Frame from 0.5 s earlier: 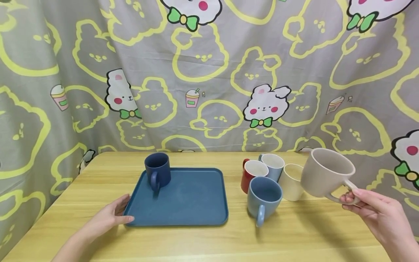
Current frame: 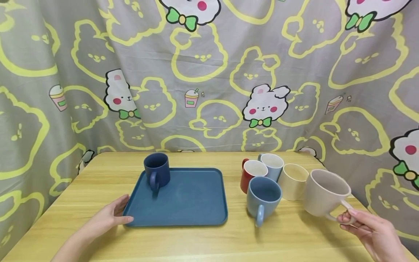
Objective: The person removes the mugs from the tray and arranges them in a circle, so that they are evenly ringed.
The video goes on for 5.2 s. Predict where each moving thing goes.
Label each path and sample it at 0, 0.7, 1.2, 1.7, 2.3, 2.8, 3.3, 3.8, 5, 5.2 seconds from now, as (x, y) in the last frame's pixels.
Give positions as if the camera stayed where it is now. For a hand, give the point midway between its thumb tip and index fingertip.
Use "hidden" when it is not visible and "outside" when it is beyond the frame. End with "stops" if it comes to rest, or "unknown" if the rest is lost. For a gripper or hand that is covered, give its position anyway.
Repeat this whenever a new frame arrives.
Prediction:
large beige mug: (325, 194) (313, 203) (314, 200) stops
right hand: (351, 214) (336, 223) (337, 221) (340, 195) (288, 160) (230, 145) (180, 158) (161, 181) (149, 187) (151, 185)

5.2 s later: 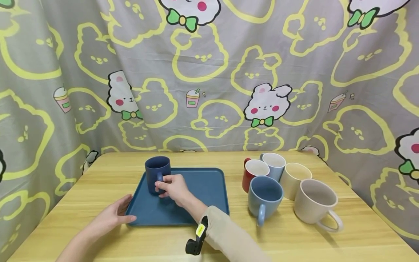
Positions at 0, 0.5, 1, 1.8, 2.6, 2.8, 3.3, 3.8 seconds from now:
navy blue mug: (158, 174) (162, 161) (173, 147) (237, 135) (300, 158) (306, 167) (313, 192) (301, 205)
right hand: (153, 185) (158, 175) (174, 164) (246, 158) (314, 188) (321, 198) (330, 225) (321, 240)

